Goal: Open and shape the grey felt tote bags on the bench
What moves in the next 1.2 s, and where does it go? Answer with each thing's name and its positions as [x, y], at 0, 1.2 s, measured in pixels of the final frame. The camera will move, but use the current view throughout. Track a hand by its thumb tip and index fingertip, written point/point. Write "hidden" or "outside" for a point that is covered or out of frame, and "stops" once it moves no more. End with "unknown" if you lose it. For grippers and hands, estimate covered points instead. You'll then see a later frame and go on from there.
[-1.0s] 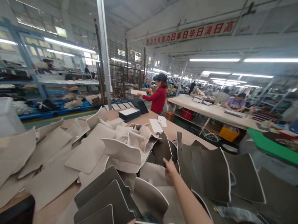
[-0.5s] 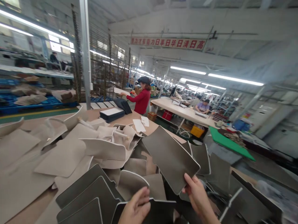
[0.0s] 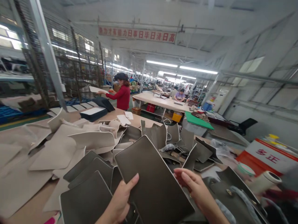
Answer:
dark grey white-edged bag panel: [151, 184] [157, 218]
left hand: [140, 176]/[141, 171] [146, 208]/[149, 200]
right hand: [182, 173]/[175, 172] [177, 187]/[175, 196]

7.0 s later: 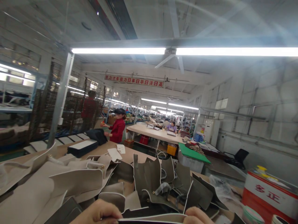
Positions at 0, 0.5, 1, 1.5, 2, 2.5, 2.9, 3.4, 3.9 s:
dark grey white-edged bag panel: [151, 220] outside outside outside outside outside [149, 211] [145, 221] outside

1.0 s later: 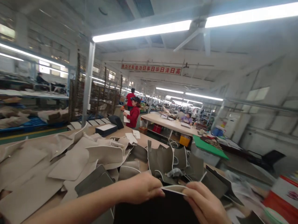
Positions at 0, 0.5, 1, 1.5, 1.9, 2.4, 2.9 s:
dark grey white-edged bag panel: [156, 207] [158, 215] [159, 223] [163, 208] [165, 187] [161, 194] [152, 195]
left hand: [164, 195]/[159, 201] [162, 191]/[156, 196] [170, 196]/[168, 201] [151, 190]/[150, 191] [147, 164]/[135, 143] [149, 191]/[148, 180] [139, 196]/[142, 189]
right hand: [188, 199]/[182, 198] [185, 197]/[180, 191] [176, 195]/[176, 201] [184, 199]/[183, 203] [183, 189]/[181, 198] [179, 178]/[178, 188] [170, 172]/[168, 177]

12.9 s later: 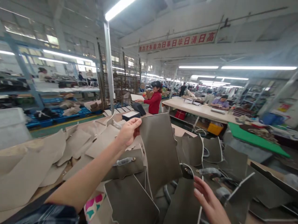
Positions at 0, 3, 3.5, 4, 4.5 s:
dark grey white-edged bag panel: [160, 151] [135, 155] stops
dark grey bag panel with beige lining: hidden outside [198, 209] outside outside
left hand: [144, 121]/[141, 123] [162, 196]/[164, 186] [161, 202]/[160, 187] [162, 202]/[162, 186] [164, 212]/[165, 197]

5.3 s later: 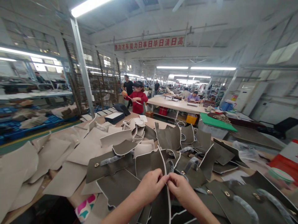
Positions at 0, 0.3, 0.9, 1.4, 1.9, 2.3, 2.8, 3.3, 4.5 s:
dark grey bag panel with beige lining: [153, 174] [153, 179] [156, 177] [162, 184] [151, 185] [154, 170] [165, 176] [169, 179] [162, 186]
left hand: [167, 176]/[161, 183] [165, 177]/[161, 183] [169, 180]/[164, 186] [165, 176]/[159, 182] [156, 161]/[150, 170] [156, 155]/[153, 164] [150, 157]/[150, 145] [149, 166]/[151, 168] [160, 166]/[165, 168]
right hand: [167, 180]/[168, 187] [169, 182]/[170, 186] [170, 164]/[169, 170] [171, 161]/[171, 167] [165, 198]/[161, 198] [176, 167]/[170, 157] [180, 160]/[179, 164] [182, 158]/[184, 161] [181, 165]/[180, 167]

